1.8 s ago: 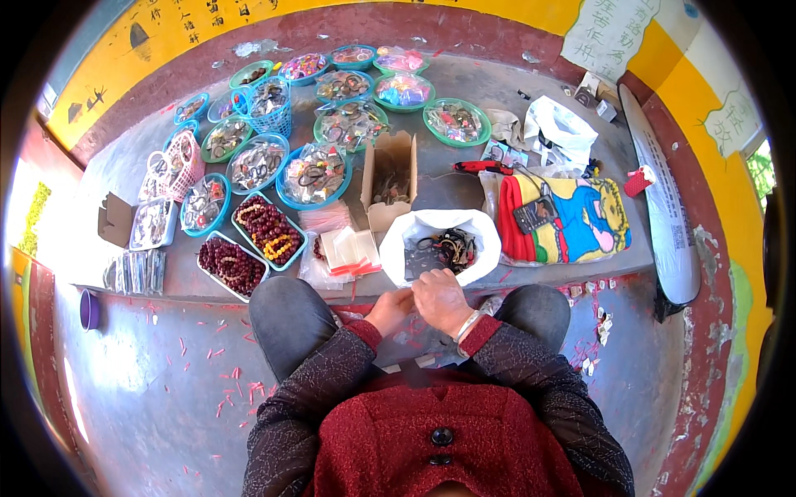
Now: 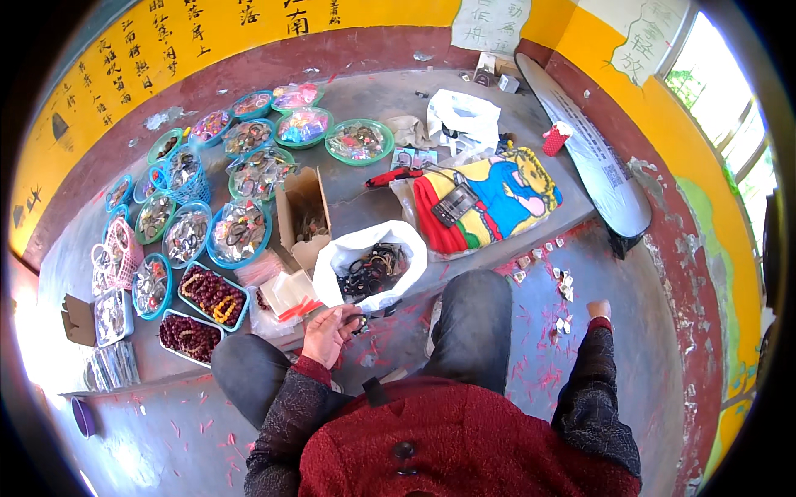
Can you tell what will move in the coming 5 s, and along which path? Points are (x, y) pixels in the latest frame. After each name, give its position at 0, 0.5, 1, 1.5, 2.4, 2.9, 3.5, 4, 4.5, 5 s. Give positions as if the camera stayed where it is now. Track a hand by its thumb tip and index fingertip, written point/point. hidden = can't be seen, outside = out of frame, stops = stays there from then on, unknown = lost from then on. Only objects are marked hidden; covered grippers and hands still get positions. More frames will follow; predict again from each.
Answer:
left hand: (337, 311)/(348, 308) (328, 312)/(340, 309) (339, 314)/(348, 309) (339, 316)/(348, 309) (342, 315)/(349, 312) (341, 315)/(347, 313) (342, 316)/(348, 310) (352, 327)/(355, 325) (344, 323)/(349, 322) (357, 323)/(361, 318)
right hand: (589, 306)/(590, 305) (429, 256)/(420, 255) (358, 308)/(356, 308) (359, 309)/(352, 305) (365, 311)/(354, 309) (355, 311)/(353, 308) (358, 307)/(358, 307) (356, 321)/(356, 318) (362, 307)/(359, 307) (371, 286)/(366, 288)

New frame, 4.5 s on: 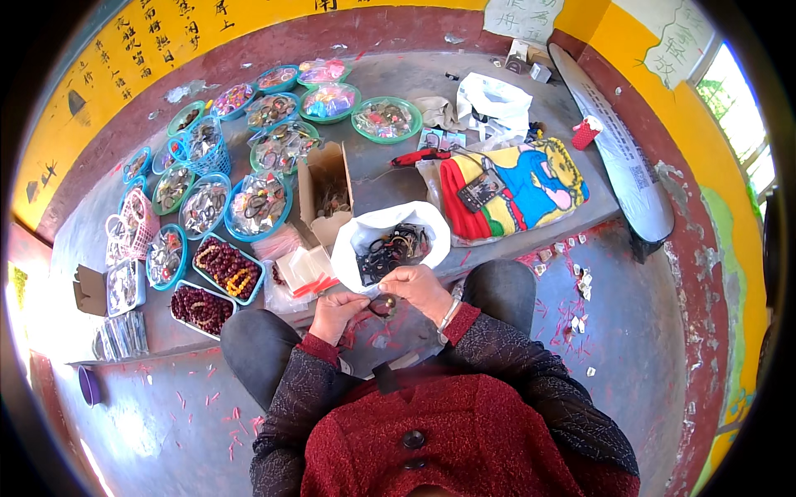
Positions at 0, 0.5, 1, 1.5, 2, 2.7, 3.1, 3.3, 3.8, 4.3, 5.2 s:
dark hair tie with a charm: (383, 306) (382, 292) (384, 297) (384, 295) (343, 264) (276, 272) hidden hidden hidden hidden hidden
left hand: (364, 302)/(369, 301) (376, 303)/(381, 298) (379, 307)/(383, 304) (377, 303)/(380, 305) (338, 272)/(343, 270) (290, 268)/(293, 268) (304, 295)/(300, 296) (309, 290)/(309, 293) (308, 281)/(305, 286) (309, 276)/(303, 269) (306, 280)/(295, 276)
right hand: (383, 287)/(381, 287) (395, 266)/(390, 268) (388, 277)/(384, 278) (387, 277)/(385, 282) (404, 257)/(394, 255) (386, 279)/(377, 283) (387, 285)/(379, 290) (386, 288)/(378, 293) (384, 294)/(377, 298) (384, 293)/(377, 298) (377, 302)/(372, 307)

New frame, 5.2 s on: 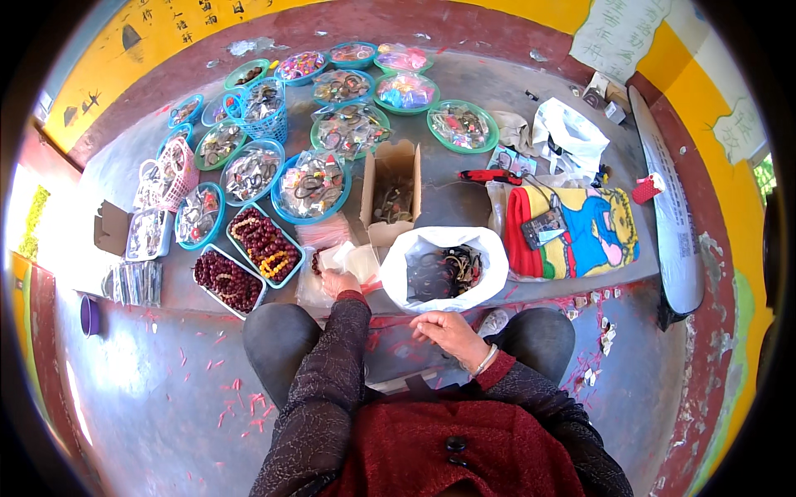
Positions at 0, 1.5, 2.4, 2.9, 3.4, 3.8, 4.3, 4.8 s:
stack of small clear zip bags with red strips: (352, 265) (348, 263) (355, 265) (361, 254) (351, 257) (405, 341) (404, 375) (396, 379)
left hand: (345, 274)/(335, 267) (343, 267)/(336, 262) (347, 277)/(337, 275) (365, 256)/(361, 256) (354, 253)/(351, 249) (392, 332)/(397, 312) (394, 358)/(403, 342) (391, 354)/(401, 339)
right hand: (421, 325)/(414, 327) (419, 329)/(413, 330) (418, 330)/(412, 331) (420, 332)/(413, 332) (422, 324)/(416, 325) (436, 315)/(424, 302) (415, 346)/(403, 334) (420, 349)/(411, 349)

